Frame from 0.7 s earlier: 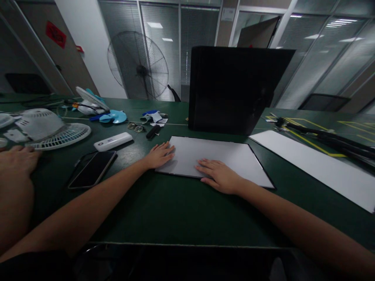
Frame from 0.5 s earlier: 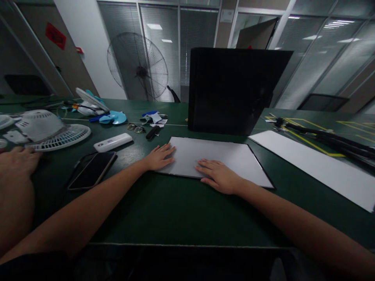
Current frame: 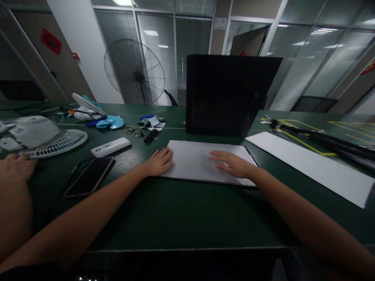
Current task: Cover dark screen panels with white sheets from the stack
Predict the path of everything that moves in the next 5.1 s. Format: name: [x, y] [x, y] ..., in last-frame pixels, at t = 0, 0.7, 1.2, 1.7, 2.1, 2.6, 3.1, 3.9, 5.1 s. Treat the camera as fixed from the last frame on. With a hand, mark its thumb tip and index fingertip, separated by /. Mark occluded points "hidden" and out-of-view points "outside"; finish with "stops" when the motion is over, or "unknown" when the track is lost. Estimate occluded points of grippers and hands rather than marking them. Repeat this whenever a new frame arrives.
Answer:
opaque white sheet: [306, 162] [306, 163] [277, 168] [214, 158] [214, 157] [210, 158] stops
thin translucent white sheet: hidden hidden [305, 162] [305, 162] [305, 162] [305, 162] [305, 162] hidden [216, 159]
left hand: [173, 162]/[172, 151] [175, 169]/[181, 157] [182, 182]/[187, 159] [184, 182]/[187, 155] [179, 170]/[183, 167] [175, 167]/[170, 171] [178, 182]/[186, 163] [178, 179]/[187, 165] [181, 181]/[188, 163]
right hand: [219, 164]/[211, 157] [271, 154]/[270, 152] [246, 154]/[246, 154] [208, 175]/[200, 174] [207, 175]/[196, 170] [208, 175]/[202, 169] [205, 177]/[203, 168] unknown

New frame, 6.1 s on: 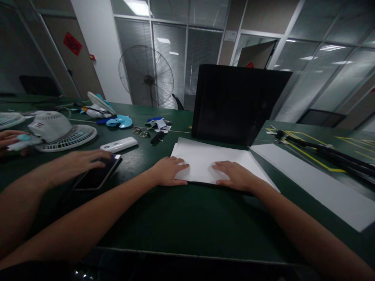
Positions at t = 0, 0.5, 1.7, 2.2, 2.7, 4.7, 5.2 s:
thin white sheet: [313, 180] [313, 180] [313, 180] [313, 180] [313, 180] hidden [222, 159]
left hand: [187, 184]/[190, 166] [186, 183]/[186, 165] [182, 173]/[186, 166] [182, 169]/[183, 161] [174, 158]/[173, 150] [178, 163]/[178, 155] [177, 159]/[178, 155]
right hand: [217, 181]/[214, 165] [244, 162]/[252, 165] [239, 164]/[246, 166] [245, 161]/[252, 162] [244, 162]/[248, 162] unknown

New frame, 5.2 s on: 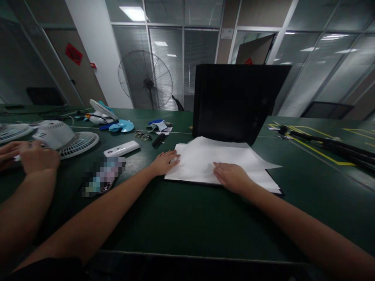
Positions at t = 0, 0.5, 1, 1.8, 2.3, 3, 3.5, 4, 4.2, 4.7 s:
thin white sheet: [221, 158] [213, 162] [224, 165] [223, 162] [228, 163] [222, 166] [222, 167] [220, 168] [224, 171] [224, 172]
left hand: [179, 161]/[179, 156] [176, 162]/[176, 149] [182, 161]/[183, 157] [192, 146]/[187, 145] [192, 143]/[187, 145] [193, 167]/[189, 156] [193, 168]/[189, 156] unknown
right hand: [217, 172]/[214, 168] [211, 186]/[205, 175] [212, 184]/[204, 175] [209, 186]/[204, 168] [210, 187]/[205, 170] [241, 159]/[241, 151] [248, 159]/[250, 152] [254, 157]/[253, 153] [258, 155]/[257, 152] [254, 155]/[254, 157]

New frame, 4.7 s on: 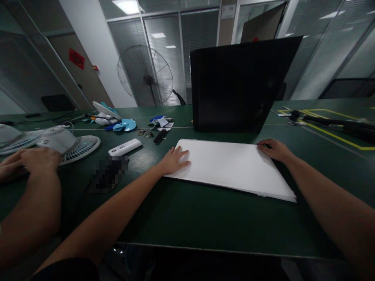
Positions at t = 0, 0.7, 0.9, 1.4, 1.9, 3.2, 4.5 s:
dark screen panel: hidden hidden hidden hidden [218, 165] [244, 134] [289, 145]
left hand: [190, 162]/[188, 151] [189, 163]/[186, 151] [189, 163]/[186, 152] [188, 163]/[185, 152] [170, 153]/[178, 150] [179, 153]/[178, 140] [177, 153]/[177, 142]
right hand: [259, 145]/[259, 147] [230, 179]/[219, 156] [215, 196]/[202, 171] [214, 188]/[204, 177] [221, 178]/[210, 175] [255, 135]/[260, 130] [312, 126]/[319, 124]

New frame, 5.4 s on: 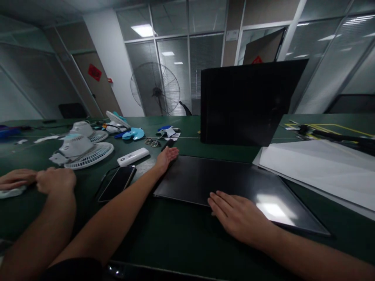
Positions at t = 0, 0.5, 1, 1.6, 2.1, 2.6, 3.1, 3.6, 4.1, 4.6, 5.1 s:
dark screen panel: [229, 183] [215, 183] [218, 179] stops
grey translucent sheet: [319, 168] [319, 168] [326, 172] [336, 172] [254, 182] [250, 183] [223, 177] [213, 176] stops
opaque white sheet: hidden hidden hidden hidden [325, 172] [325, 172] [325, 172] [325, 172] [325, 172] [325, 172] [317, 175]
left hand: [167, 145]/[177, 148] [187, 168]/[187, 160] [186, 166]/[186, 159] [184, 163]/[183, 157] [188, 163]/[182, 153] [190, 169]/[188, 153] [185, 169]/[182, 165] [176, 160]/[175, 161] [177, 161]/[180, 157] [178, 157]/[180, 157] [178, 164]/[179, 161]
right hand: [217, 215]/[205, 204] [228, 195]/[217, 179] [259, 164]/[260, 165] [271, 154]/[267, 153] [212, 218]/[197, 203] [219, 193]/[224, 189] [215, 212]/[207, 189] [223, 195]/[216, 181] [259, 168]/[257, 161] [268, 163]/[266, 162] [260, 157]/[259, 154]

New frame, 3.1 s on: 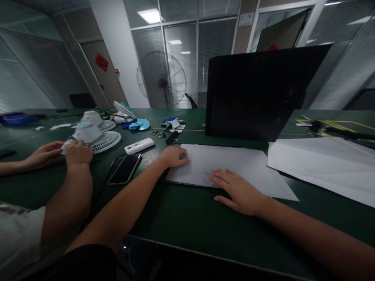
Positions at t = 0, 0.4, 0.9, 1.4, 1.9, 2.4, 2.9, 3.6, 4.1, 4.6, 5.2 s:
grey translucent sheet: [226, 167] [216, 166] [216, 165] [216, 166] [216, 166] [216, 166] [216, 166] hidden hidden hidden hidden
opaque white sheet: [325, 164] [325, 164] [325, 164] [325, 164] [323, 167] [280, 182] [249, 171] [221, 165] [218, 163] stops
thin translucent white sheet: hidden hidden hidden hidden hidden [339, 159] [339, 159] [339, 159] [339, 159] [335, 167] [324, 185]
left hand: [188, 159]/[186, 156] [180, 150]/[179, 151] [181, 151]/[184, 148] [182, 147]/[184, 148] [182, 154]/[183, 152] [184, 152]/[183, 154] [184, 150]/[182, 153] [176, 153]/[181, 149] [182, 152]/[182, 150] [181, 153]/[182, 150] [178, 150]/[180, 151]
right hand: [216, 199]/[209, 179] [224, 184]/[218, 172] [263, 162]/[262, 156] [273, 158]/[271, 157] [265, 150]/[264, 148] [219, 196]/[210, 179] [219, 194]/[215, 176] [229, 177]/[232, 171] [261, 161]/[261, 151] unknown

